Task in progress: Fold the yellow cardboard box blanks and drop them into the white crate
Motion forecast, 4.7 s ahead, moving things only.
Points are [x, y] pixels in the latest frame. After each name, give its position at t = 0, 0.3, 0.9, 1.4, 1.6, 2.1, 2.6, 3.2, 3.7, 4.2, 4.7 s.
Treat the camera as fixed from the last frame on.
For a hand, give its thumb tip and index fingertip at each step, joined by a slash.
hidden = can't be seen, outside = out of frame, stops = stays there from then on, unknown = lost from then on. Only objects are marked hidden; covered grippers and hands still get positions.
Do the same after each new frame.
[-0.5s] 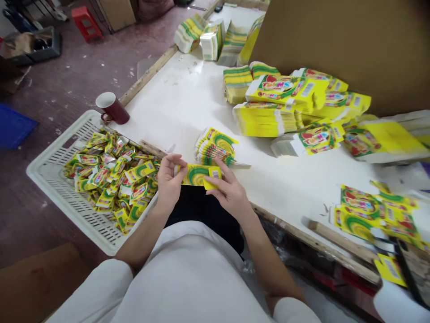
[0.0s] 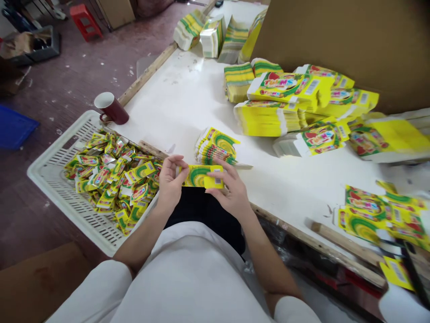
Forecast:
yellow cardboard box blank: [203, 177] [193, 173] hidden hidden hidden hidden hidden hidden hidden hidden hidden
yellow cardboard box blank: [222, 142] [222, 142] [218, 146] [190, 169] [198, 175] [207, 179] [210, 182] [198, 177] [199, 176] [201, 175] hidden
left hand: [190, 169]/[183, 159] [178, 167]/[171, 159] [182, 169]/[167, 151] [177, 169]/[196, 161] [187, 167]/[192, 168] [209, 196]/[208, 166] [205, 195]/[209, 174] [192, 175]/[184, 166] [190, 169]/[184, 163] [191, 169]/[186, 163] [128, 162]/[119, 159]
right hand: [206, 186]/[207, 173] [201, 186]/[214, 155] [222, 164]/[232, 148] [195, 185]/[197, 173] [212, 181]/[211, 180] [220, 184]/[234, 154] [207, 179]/[204, 162] [206, 184]/[210, 161] [203, 187]/[199, 173] [204, 183]/[207, 170] [224, 160]/[234, 142]

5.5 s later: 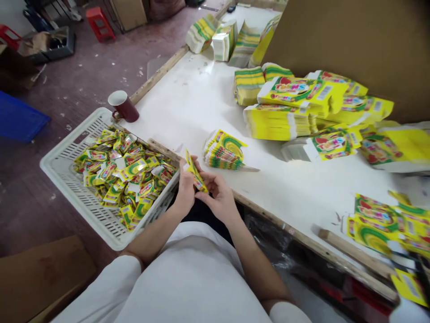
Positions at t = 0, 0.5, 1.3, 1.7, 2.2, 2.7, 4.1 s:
yellow cardboard box blank: [196, 173] [207, 180] [207, 188] [212, 170] [210, 174] [210, 170] hidden
yellow cardboard box blank: [230, 145] [230, 145] [230, 145] [230, 145] [230, 145] [230, 145] [207, 168]
right hand: [195, 192]/[199, 177] [227, 180]/[214, 180] [210, 191]/[211, 167] [223, 179]/[226, 160] [218, 187]/[212, 175] [219, 178]/[231, 153] [215, 175]/[208, 168]

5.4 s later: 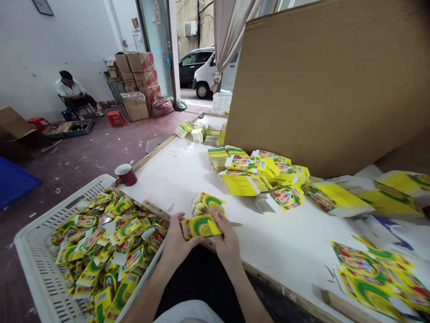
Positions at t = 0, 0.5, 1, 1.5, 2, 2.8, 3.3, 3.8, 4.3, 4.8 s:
yellow cardboard box blank: [202, 226] [196, 230] [195, 227] [140, 226] hidden hidden hidden hidden hidden hidden
yellow cardboard box blank: [212, 202] [212, 202] [212, 202] [212, 202] [212, 204] [185, 226] [200, 229] [207, 235] stops
left hand: [199, 236]/[187, 217] [188, 222]/[181, 217] [189, 219]/[183, 216] [135, 216]/[132, 210] [152, 214]/[145, 208] [179, 221]/[189, 217] [198, 246]/[192, 208] [210, 253]/[200, 224] [203, 249]/[204, 228] [206, 245]/[193, 215]
right hand: [210, 230]/[204, 213] [204, 240]/[198, 226] [204, 240]/[199, 229] [215, 217]/[216, 203] [219, 215]/[216, 206] [189, 247]/[190, 231] [217, 233]/[207, 232] [211, 226]/[204, 215] [209, 231]/[199, 214] [207, 238]/[201, 217]

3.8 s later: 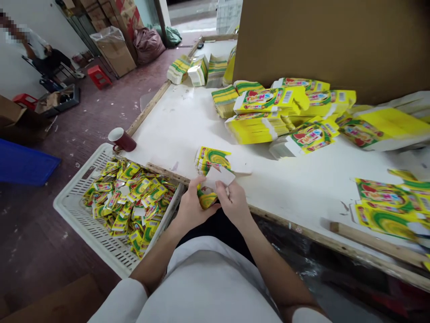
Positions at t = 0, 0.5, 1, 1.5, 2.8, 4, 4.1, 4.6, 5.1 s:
yellow cardboard box blank: [209, 190] [208, 189] [206, 191] [204, 182] hidden hidden hidden hidden hidden
yellow cardboard box blank: [216, 156] [216, 156] [216, 156] [216, 156] [190, 180] [210, 191] [209, 194] [205, 193] [200, 186]
left hand: [216, 204]/[203, 179] [208, 201]/[207, 182] [211, 197]/[195, 172] [196, 181]/[189, 174] [169, 170]/[195, 161] [215, 204]/[207, 172] [214, 205]/[210, 177] [211, 205]/[210, 182] [192, 181]/[182, 174]
right hand: [213, 181]/[206, 171] [212, 186]/[201, 170] [211, 191]/[203, 173] [209, 193]/[204, 179] [195, 203]/[198, 187] [216, 185]/[216, 164] [214, 184]/[201, 173] [203, 199]/[202, 175] [211, 196]/[203, 185]

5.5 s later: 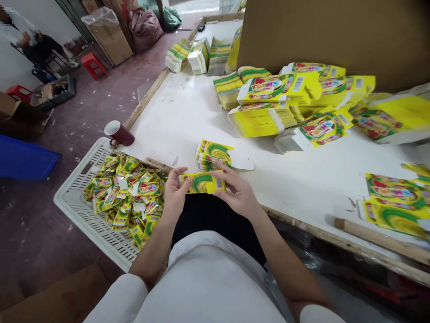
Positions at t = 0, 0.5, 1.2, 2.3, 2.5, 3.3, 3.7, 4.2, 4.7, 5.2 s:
yellow cardboard box blank: [218, 151] [212, 156] [183, 180] [211, 191] [209, 188] [203, 180] [191, 177] hidden hidden hidden
yellow cardboard box blank: hidden hidden [215, 152] [215, 152] [215, 152] [215, 152] [215, 152] [200, 172] [181, 180] [205, 185]
left hand: [191, 176]/[184, 170] [167, 176]/[157, 163] [172, 172]/[191, 168] [212, 203]/[213, 184] [212, 202]/[208, 174] [194, 175]/[187, 169] [175, 173]/[171, 169] [183, 180]/[173, 161] [167, 172]/[187, 170] [191, 202]/[197, 173]
right hand: [211, 188]/[209, 172] [220, 171]/[219, 158] [189, 209]/[192, 187] [211, 187]/[200, 172] [204, 197]/[203, 170] [211, 192]/[205, 183] [209, 180]/[218, 154] [214, 182]/[211, 165] [191, 203]/[192, 186] [223, 186]/[213, 189]

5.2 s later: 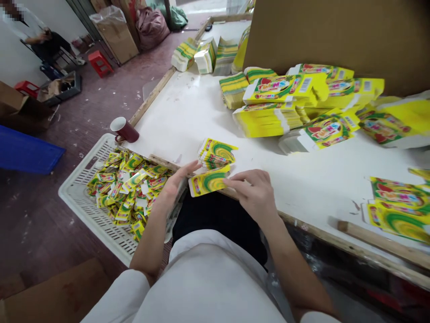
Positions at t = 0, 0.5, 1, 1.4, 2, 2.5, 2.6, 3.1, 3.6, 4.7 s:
yellow cardboard box blank: [210, 181] [216, 190] [215, 174] [208, 179] [210, 176] [209, 178] [203, 177] hidden hidden hidden
yellow cardboard box blank: [221, 150] [221, 150] [221, 150] [221, 150] [221, 150] [221, 150] [221, 150] [221, 153] [213, 169] [191, 174]
left hand: [196, 196]/[202, 169] [220, 201]/[219, 180] [212, 183]/[194, 166] [197, 172]/[193, 166] [201, 173]/[195, 168] [202, 176]/[198, 169] [192, 172]/[188, 166] [161, 168]/[149, 163] [204, 168]/[193, 158] [185, 165]/[199, 160]
right hand: [228, 183]/[217, 186] [218, 184]/[206, 168] [223, 180]/[222, 163] [219, 190]/[213, 180] [217, 186]/[216, 164] [211, 188]/[218, 162] [205, 191]/[218, 159] [228, 163]/[228, 151] [227, 169]/[222, 159] [201, 197]/[204, 182]

